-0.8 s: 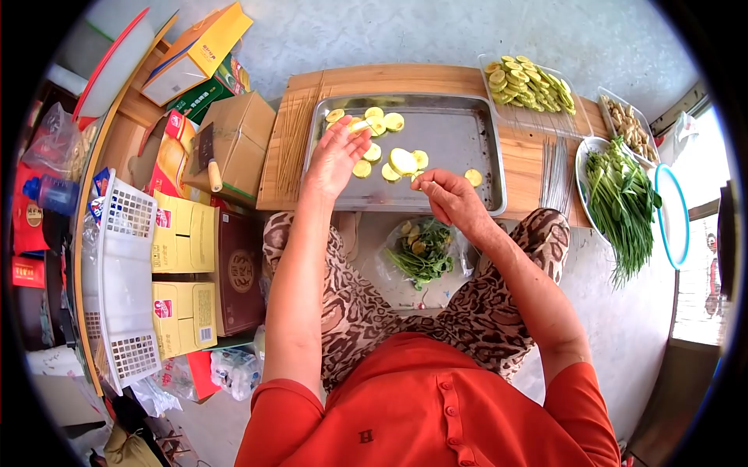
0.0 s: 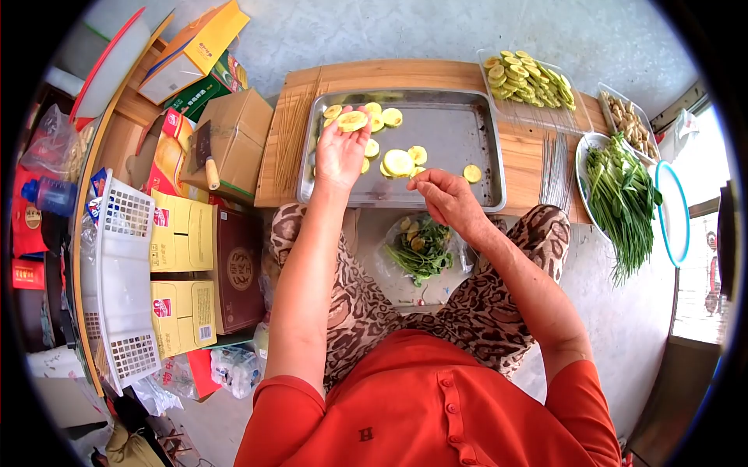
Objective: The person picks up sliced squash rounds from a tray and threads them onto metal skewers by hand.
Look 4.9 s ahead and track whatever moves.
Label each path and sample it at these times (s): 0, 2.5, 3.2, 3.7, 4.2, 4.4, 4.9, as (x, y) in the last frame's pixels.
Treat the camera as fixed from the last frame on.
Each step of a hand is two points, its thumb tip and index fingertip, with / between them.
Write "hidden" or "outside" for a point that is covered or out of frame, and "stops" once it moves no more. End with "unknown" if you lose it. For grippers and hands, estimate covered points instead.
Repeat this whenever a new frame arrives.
yellow squash slice: (352, 120) (350, 121) (357, 123) (369, 125) (365, 125) (356, 124) (369, 129)
left hand: (336, 118)/(352, 109) (336, 118)/(348, 107) (343, 117)/(355, 106) (357, 118)/(368, 107) (347, 117)/(370, 109) (336, 117)/(360, 108) (352, 121)/(376, 111)
right hand: (422, 183)/(412, 191) (416, 184)/(407, 193) (414, 183)/(406, 191) (412, 178)/(405, 185) stops

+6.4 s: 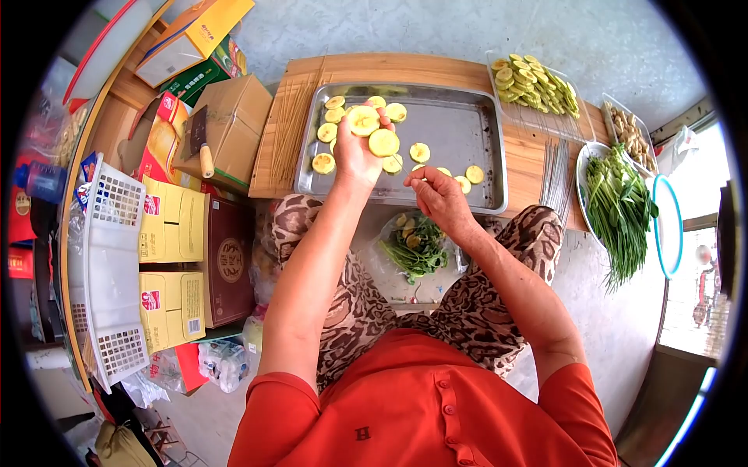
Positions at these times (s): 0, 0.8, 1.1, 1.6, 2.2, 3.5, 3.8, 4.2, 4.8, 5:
thin metal skewer: (402, 165) (401, 165) (402, 164) (415, 146) hidden hidden hidden hidden hidden hidden
yellow squash slice: (383, 142) (385, 143) (384, 141) (387, 119) (537, 80) hidden hidden hidden hidden hidden
yellow squash slice: (362, 120) (365, 121) (363, 119) (358, 105) (535, 63) hidden hidden hidden hidden hidden
thin metal skewer: hidden hidden hidden hidden hidden hidden hidden (566, 205) (474, 215) (430, 221)
left hand: (347, 113)/(371, 105) (353, 114)/(374, 106) (349, 113)/(370, 104) (333, 105)/(368, 100) (368, 110)/(389, 110) (399, 122)/(411, 127) (401, 125)/(412, 128) (396, 125)/(409, 127) (381, 125)/(391, 129) (376, 126)/(377, 137)
right hand: (413, 182)/(409, 189) (413, 180)/(407, 187) (414, 178)/(406, 185) (444, 173)/(432, 179) (556, 106)/(547, 108) (554, 201)/(559, 204) (557, 205)/(557, 209) (565, 205)/(570, 215) (437, 232)/(441, 238) (430, 228)/(433, 232)

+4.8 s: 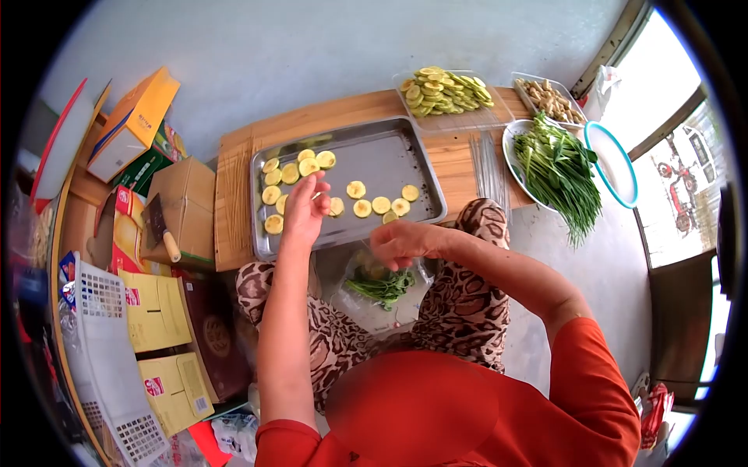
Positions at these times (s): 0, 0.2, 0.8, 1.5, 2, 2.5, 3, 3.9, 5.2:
thin metal skewer: (411, 229) (373, 246) (366, 227) (367, 166) (375, 175) (391, 156) (391, 170) (351, 205) (356, 210)
large yellow squash slice: (325, 160) (325, 160) (325, 160) (325, 160) (325, 160) (344, 162) (341, 166) (298, 173) (302, 175)
left hand: (310, 178)/(320, 178) (306, 179)/(310, 188) (332, 188)/(338, 191) (293, 151)/(279, 154) (326, 182)/(323, 176) (343, 162)/(345, 145) (343, 166)/(338, 158) (304, 182)/(288, 159) (307, 187)/(292, 159)
right hand: (380, 253)/(386, 258) (375, 253)/(380, 255) (357, 213)/(355, 219) (364, 159)/(361, 169) (372, 162)/(367, 171) (391, 145)/(385, 151) (388, 160)/(382, 167) (376, 214)/(364, 223) (373, 218)/(362, 227)

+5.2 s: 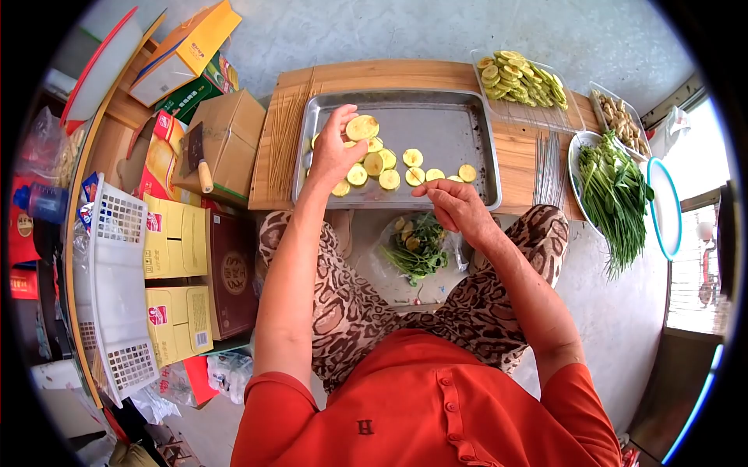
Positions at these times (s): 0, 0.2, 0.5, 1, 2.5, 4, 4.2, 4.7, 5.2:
thin metal skewer: (415, 177) (415, 177) (416, 178) (417, 178) (395, 174) (398, 166) (398, 165) (401, 160) (414, 150)
large yellow squash slice: (362, 127) (363, 130) (365, 132) (372, 135) (342, 122) (360, 125) (361, 125) (373, 126) (401, 122)
left hand: (365, 141)/(355, 108) (366, 142)/(357, 110) (366, 143)/(358, 112) (372, 146)/(366, 114) (326, 116)/(354, 106) (351, 118)/(378, 111) (356, 118)/(382, 112) (368, 120)/(399, 113) (359, 113)/(376, 104)
right hand: (431, 190)/(417, 197) (432, 190)/(417, 197) (431, 191)/(417, 198) (429, 189)/(416, 197) (413, 188)/(398, 196) (407, 178)/(393, 184) (406, 177)/(393, 182) (409, 165)/(399, 175) (420, 168)/(408, 174)

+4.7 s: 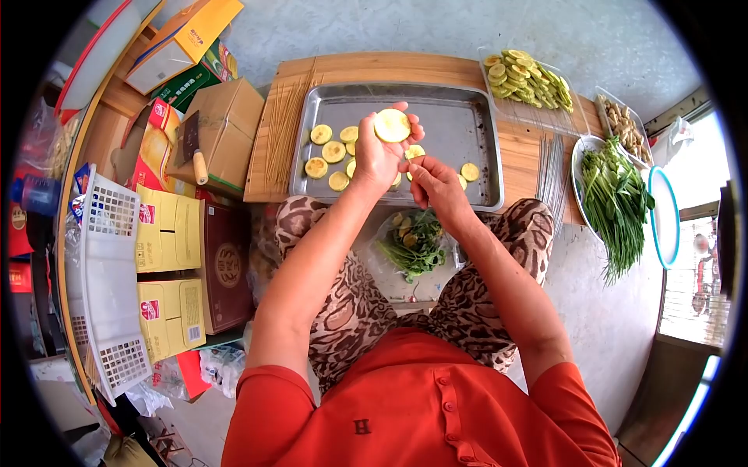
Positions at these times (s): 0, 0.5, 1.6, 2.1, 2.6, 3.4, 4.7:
thin metal skewer: (408, 158) (422, 147) (443, 170) (427, 180) (426, 181) (425, 183) (419, 181)
large yellow squash slice: (392, 125) (415, 118) (433, 136) (411, 155) (409, 157) (406, 161) (399, 157)
yellow squash slice: hidden hidden (385, 123) (365, 115) stops
left hand: (375, 114)/(407, 108) (366, 106)/(383, 97) (386, 128)/(381, 116) (369, 125)/(360, 102) (367, 127)/(356, 102) (363, 130)/(353, 102) (340, 109)/(369, 104)
right hand: (415, 163)/(404, 173) (427, 167)/(414, 172) (453, 181)/(440, 189) (441, 194)/(427, 202) unknown

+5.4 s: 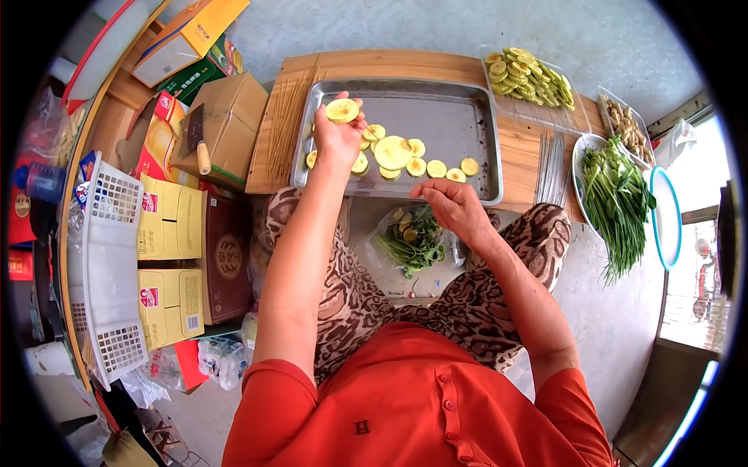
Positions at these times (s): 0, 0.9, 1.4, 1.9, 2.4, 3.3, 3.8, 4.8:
thin metal skewer: (413, 173) (412, 174) (411, 174) (411, 171) (409, 167) (405, 164) (403, 161) (402, 158)
large yellow squash slice: (393, 153) (391, 153) (390, 153) (392, 148) (390, 143) (389, 138) stops
yellow squash slice: (342, 110) (345, 110) (347, 111) (359, 109) (367, 112) (370, 113) stops

